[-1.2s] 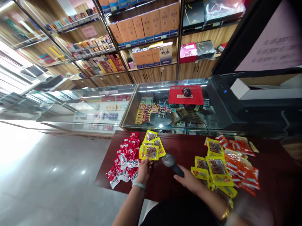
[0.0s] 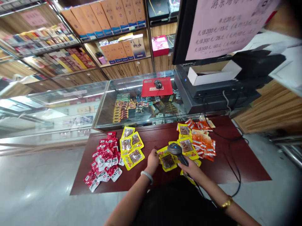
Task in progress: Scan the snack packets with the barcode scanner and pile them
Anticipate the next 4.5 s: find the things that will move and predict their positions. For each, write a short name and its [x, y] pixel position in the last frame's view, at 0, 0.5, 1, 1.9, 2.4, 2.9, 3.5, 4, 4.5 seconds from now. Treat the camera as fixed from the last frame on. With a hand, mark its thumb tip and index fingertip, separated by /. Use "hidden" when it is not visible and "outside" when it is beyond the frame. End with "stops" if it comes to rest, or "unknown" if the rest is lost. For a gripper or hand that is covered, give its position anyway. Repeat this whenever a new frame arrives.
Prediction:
black barcode scanner: [178, 153] [149, 164] [147, 157] [187, 153] [172, 152] [144, 154] [156, 146] [192, 147] [188, 150]
yellow snack packet: [168, 159] [137, 154] [127, 152] [127, 151] [127, 151] hidden hidden hidden hidden
yellow snack packet: [174, 149] [174, 149] [174, 149] [177, 153] [161, 152] [128, 149] [124, 146] stops
yellow snack packet: [187, 148] [187, 148] [187, 148] [187, 148] [187, 148] [187, 148] [187, 148] [184, 149] [180, 152]
left hand: [161, 153]/[158, 154] [130, 153]/[129, 157] [120, 154]/[115, 156] [176, 151]/[173, 148] [157, 150]/[156, 153] [129, 151]/[128, 157] [138, 144]/[135, 139] [180, 145]/[179, 141] [176, 149]/[175, 148]
right hand: [178, 163]/[178, 158] [153, 174]/[150, 165] [149, 167]/[148, 158] [188, 163]/[186, 156] [173, 162]/[172, 155] [147, 163]/[146, 154] [158, 156]/[158, 148] [192, 156]/[191, 151] [188, 159]/[186, 154]

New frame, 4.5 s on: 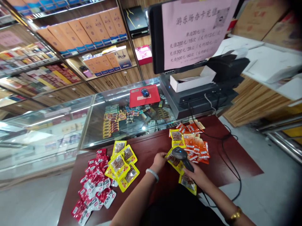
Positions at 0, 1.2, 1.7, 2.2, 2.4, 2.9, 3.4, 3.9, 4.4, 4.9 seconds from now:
black barcode scanner: [182, 158] [141, 167] [173, 156] [196, 154] [191, 152] [161, 157] [147, 165] [186, 161] [195, 165] [179, 164]
yellow snack packet: [175, 161] [118, 164] [135, 149] stops
yellow snack packet: [177, 137] [177, 137] [177, 137] [174, 141] [173, 142] [151, 154] [121, 159] [127, 155] stops
yellow snack packet: [188, 183] [188, 183] [188, 183] [188, 183] [188, 183] [188, 183] [188, 183] [188, 183] [190, 180] [161, 167]
left hand: [171, 158]/[170, 156] [112, 171]/[112, 171] [155, 153]/[153, 148] unknown
right hand: [183, 168]/[181, 162] [143, 178]/[142, 167] [173, 167]/[173, 163] [195, 164]/[193, 161] [191, 162]/[189, 157] [162, 169]/[162, 164] [150, 178]/[149, 168] [187, 172]/[187, 169] [196, 177]/[195, 171] [182, 177]/[180, 169]

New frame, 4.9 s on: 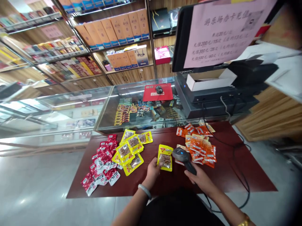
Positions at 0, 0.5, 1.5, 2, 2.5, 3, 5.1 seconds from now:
black barcode scanner: [184, 159] [157, 163] [186, 159] [194, 157] [172, 146] [164, 146] [164, 157]
yellow snack packet: [165, 158] [143, 154] [130, 146] stops
orange snack packet: [182, 155] [182, 155] [182, 155] [173, 149] [163, 144] [151, 142] [151, 137]
left hand: [164, 163]/[161, 163] [143, 157]/[142, 160] [171, 155]/[167, 149] [173, 154]/[171, 151] [164, 149]/[162, 148] [150, 145]/[148, 145] [145, 154]/[143, 151]
right hand: [185, 170]/[184, 164] [159, 175]/[157, 165] [186, 169]/[186, 163] [195, 168]/[195, 165] [173, 154]/[173, 150] [165, 154]/[165, 150] [163, 166]/[164, 160]

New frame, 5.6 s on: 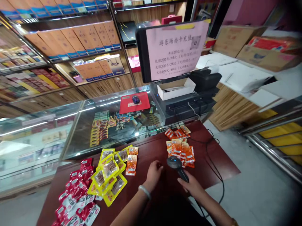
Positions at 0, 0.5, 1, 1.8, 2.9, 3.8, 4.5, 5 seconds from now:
black barcode scanner: [177, 166] [193, 159] [162, 169] [153, 175] [188, 164] [142, 183] [174, 168] [179, 167]
orange snack packet: hidden [172, 146] [152, 166] [130, 177] [132, 175] stops
orange snack packet: hidden hidden hidden hidden [174, 154] [137, 181] [126, 182] [126, 182]
left hand: [161, 167]/[160, 163] [177, 153]/[172, 147] [155, 174]/[151, 171] [129, 187]/[122, 180] [178, 155]/[177, 156] [135, 182]/[136, 184] [144, 177]/[142, 173] [186, 164]/[181, 163]
right hand: [177, 177]/[177, 172] [193, 169]/[192, 166] [165, 182]/[162, 172] [155, 188]/[155, 177] [189, 175]/[187, 170] [146, 197]/[144, 184] [175, 180]/[174, 173] unknown

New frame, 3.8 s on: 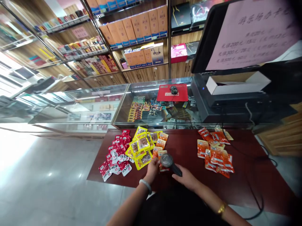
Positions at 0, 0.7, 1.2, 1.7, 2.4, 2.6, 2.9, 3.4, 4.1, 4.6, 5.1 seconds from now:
black barcode scanner: [170, 164] [204, 164] [211, 166] [218, 167] [174, 164] [174, 162] [180, 160] [208, 161] [207, 159] [181, 154] [186, 157]
orange snack packet: [163, 161] [153, 157] stops
orange snack packet: hidden hidden [211, 155] [203, 156] [161, 159] [160, 148] [160, 140] [160, 139] [160, 139] [160, 139] hidden
orange snack packet: [203, 149] [203, 149] [203, 149] [203, 149] [203, 149] [203, 149] [203, 149] [203, 149] [196, 148] [171, 149] [158, 147]
left hand: [161, 160]/[161, 162] [169, 160]/[168, 156] [217, 167]/[210, 164] [205, 162]/[201, 163] [161, 166]/[159, 169] [160, 154]/[159, 158] [159, 150]/[158, 148] [193, 153]/[193, 147] [193, 154]/[192, 153] [170, 155]/[170, 154] [162, 157]/[156, 153]
right hand: [172, 175]/[170, 165] [204, 175]/[202, 169] unknown

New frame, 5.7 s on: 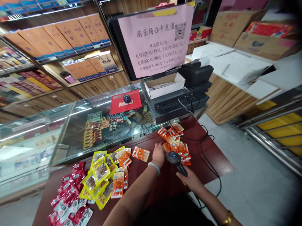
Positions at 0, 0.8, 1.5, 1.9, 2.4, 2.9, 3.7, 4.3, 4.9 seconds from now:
black barcode scanner: [176, 161] [155, 168] [158, 167] [179, 164] [185, 161] [164, 164] [168, 167] [191, 163] [184, 165]
orange snack packet: [166, 148] [146, 157] [128, 160] [128, 160] [128, 160] [128, 160] hidden hidden hidden
orange snack packet: hidden hidden hidden [173, 149] [170, 149] [155, 158] [138, 163] [136, 168] [136, 168]
left hand: [163, 151]/[162, 144] [142, 158]/[142, 157] [146, 161]/[147, 156] [168, 154]/[168, 148] [170, 156]/[166, 152] [154, 166]/[150, 159] [154, 162]/[151, 152] [176, 154]/[172, 149] [168, 158]/[165, 155]
right hand: [177, 172]/[176, 167] [157, 180]/[156, 170] [160, 180]/[159, 171] [179, 175]/[179, 170] [185, 172]/[184, 168] [166, 176]/[165, 167] [170, 180]/[168, 171] [192, 174]/[190, 168] [185, 176]/[183, 171]

